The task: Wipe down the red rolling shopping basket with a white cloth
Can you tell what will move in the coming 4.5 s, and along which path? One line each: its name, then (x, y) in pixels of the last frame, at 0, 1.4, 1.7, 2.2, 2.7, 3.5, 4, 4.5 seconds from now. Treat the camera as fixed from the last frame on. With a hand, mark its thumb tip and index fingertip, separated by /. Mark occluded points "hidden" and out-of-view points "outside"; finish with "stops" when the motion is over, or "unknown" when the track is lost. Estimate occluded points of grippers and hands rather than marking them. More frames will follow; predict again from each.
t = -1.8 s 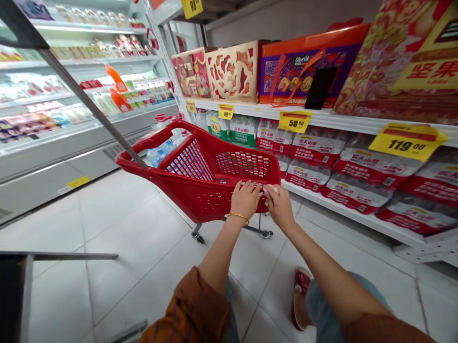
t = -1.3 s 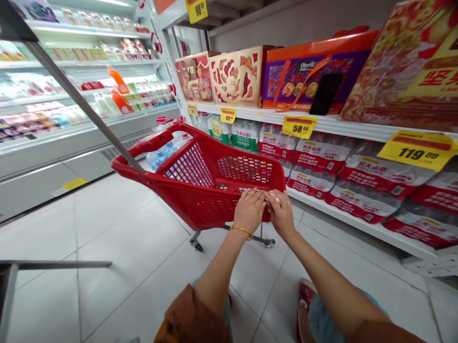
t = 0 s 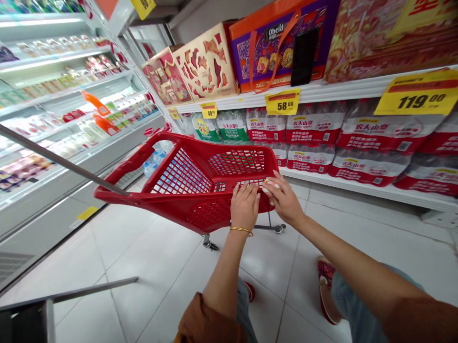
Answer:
red rolling shopping basket: (205, 183) (209, 181) (209, 181) (209, 182) (212, 183) (212, 184) (211, 186) (224, 186)
white cloth: (267, 189) (266, 193) (262, 197) (267, 185) (266, 188) (267, 177) (271, 199) (276, 200)
left hand: (258, 195)/(260, 186) (265, 197)/(265, 186) (260, 202)/(261, 193) (261, 204)/(263, 197) (261, 203)/(263, 197) (261, 202)/(265, 197) (264, 200)/(266, 193) (270, 198)/(274, 192)
right hand: (268, 193)/(261, 184) (267, 195)/(260, 191) (263, 199)/(256, 196) (268, 185)/(260, 184) (268, 190)/(259, 183) (267, 180)/(259, 177) (277, 193)/(272, 183) (272, 209)/(278, 196)

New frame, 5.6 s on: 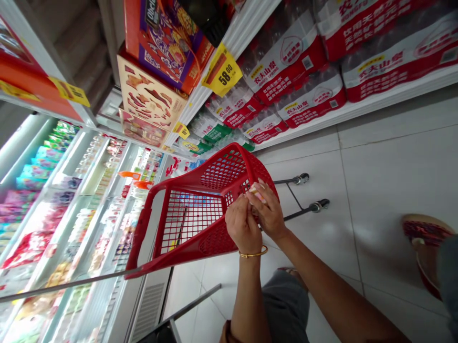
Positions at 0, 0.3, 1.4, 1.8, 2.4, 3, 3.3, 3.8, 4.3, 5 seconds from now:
red rolling shopping basket: (204, 205) (206, 204) (207, 204) (206, 204) (205, 204) (201, 208) (196, 211) (192, 217) (187, 225) (179, 237)
white cloth: (255, 193) (259, 196) (253, 192) (266, 195) (274, 201) (254, 195) (253, 192) (248, 181) (246, 195) (233, 231)
left hand: (246, 206)/(249, 194) (246, 205)/(248, 195) (247, 206)/(251, 200) (248, 206)/(250, 200) (249, 206)/(251, 201) (251, 208)/(255, 204) (252, 210)/(255, 204) (254, 218)/(257, 213) (248, 233)/(251, 228) (225, 267)/(232, 263)
right hand: (252, 204)/(244, 194) (258, 207)/(249, 200) (257, 204)/(253, 191) (265, 206)/(262, 198) (276, 208)/(272, 198) (258, 204)/(248, 192) (258, 199)/(247, 189) (253, 186)/(244, 184) (245, 202)/(246, 204) (232, 238)/(233, 235)

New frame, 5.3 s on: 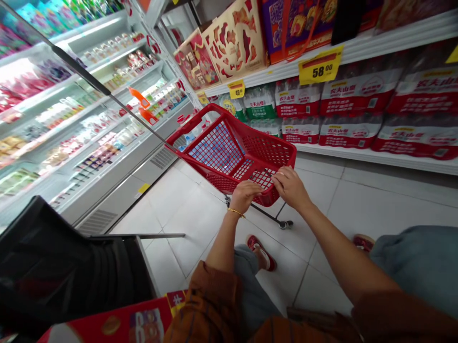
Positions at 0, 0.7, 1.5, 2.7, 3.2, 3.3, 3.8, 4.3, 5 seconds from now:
red rolling shopping basket: (235, 158) (250, 148) (264, 141) (256, 141) (252, 143) (252, 143) (252, 143) (249, 144) (253, 144)
white cloth: (276, 178) (286, 177) (288, 182) (292, 173) (307, 156) (310, 150) (288, 170) (296, 165) (304, 170)
left hand: (260, 190)/(264, 193) (276, 190)/(282, 178) (280, 184)/(290, 176) (279, 184)/(288, 177) (275, 185)/(290, 177) (275, 186)/(289, 177) (274, 186)/(286, 178) (273, 187)/(286, 178) (282, 183)/(287, 177)
right hand: (273, 179)/(271, 180) (287, 181)/(282, 169) (286, 182)/(284, 170) (286, 180)/(290, 167) (306, 160)/(307, 147) (310, 153)/(310, 141) (290, 176)/(288, 164) (298, 164)/(289, 160) (307, 170)/(305, 161)

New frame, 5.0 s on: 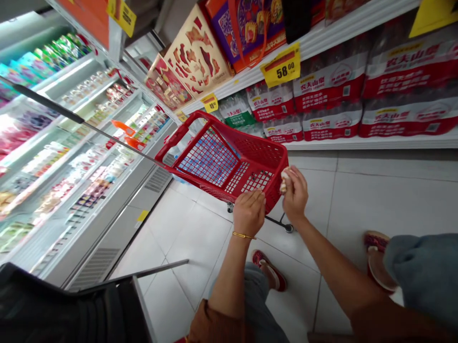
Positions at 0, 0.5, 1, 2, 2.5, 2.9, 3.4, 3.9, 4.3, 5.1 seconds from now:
red rolling shopping basket: (224, 164) (242, 155) (245, 152) stops
white cloth: (285, 181) (268, 200) (272, 195) (276, 178) (274, 184) (278, 191) (280, 194) (280, 171) (279, 176) (281, 184)
left hand: (263, 201)/(268, 193) (264, 196)/(271, 180) (262, 191)/(269, 176) stops
right hand: (288, 181)/(284, 171) (264, 201)/(265, 189) (268, 202)/(269, 192) (269, 189)/(275, 175) (272, 191)/(274, 181) (277, 195)/(279, 185) (283, 200)/(282, 188) (275, 181)/(282, 167) (273, 184)/(278, 173) (279, 192)/(281, 181)

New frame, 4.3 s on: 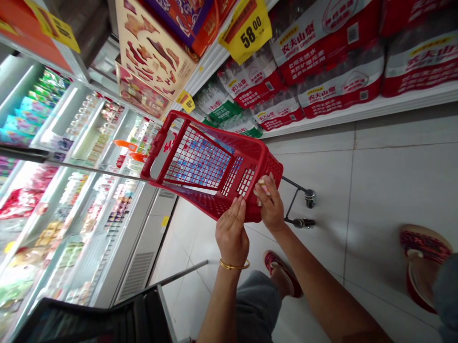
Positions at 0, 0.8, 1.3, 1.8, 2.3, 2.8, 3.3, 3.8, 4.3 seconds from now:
white cloth: (262, 187) (270, 194) (270, 187) (263, 178) (270, 186) (277, 190) (264, 171) (271, 173) (281, 183)
right hand: (258, 196)/(257, 187) (271, 201)/(267, 192) (268, 195)/(276, 183) (260, 189)/(261, 177) (269, 195)/(268, 184) (279, 195)/(276, 183) (263, 180)/(267, 163) (272, 181)/(268, 167) (283, 186)/(280, 173)

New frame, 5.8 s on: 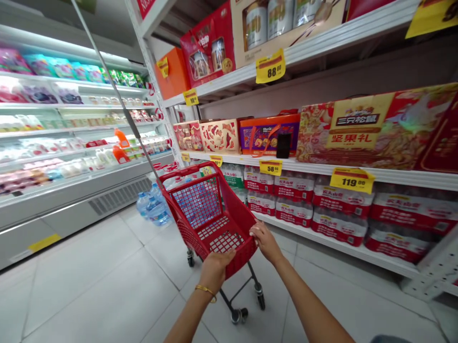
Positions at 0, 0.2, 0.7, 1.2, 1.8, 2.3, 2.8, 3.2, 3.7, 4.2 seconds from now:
white cloth: (254, 233) (252, 237) (250, 245) (246, 249) (251, 243) (252, 245) (251, 256) (251, 260) (254, 250) (250, 246)
left hand: (221, 263)/(238, 252) (218, 266)/(233, 255) (237, 259)/(245, 243) (239, 260)/(242, 250) (241, 258)/(245, 249) (239, 259)/(247, 249) (237, 257)/(245, 247) (238, 256)/(246, 246) stops
right hand: (254, 233)/(248, 234) (251, 237)/(246, 238) (248, 243)/(243, 243) (247, 253)/(241, 245) (252, 250)/(248, 239) (252, 256)/(252, 244) (252, 267)/(251, 254) (251, 272)/(251, 259) (253, 258)/(256, 244) (247, 253)/(251, 240)

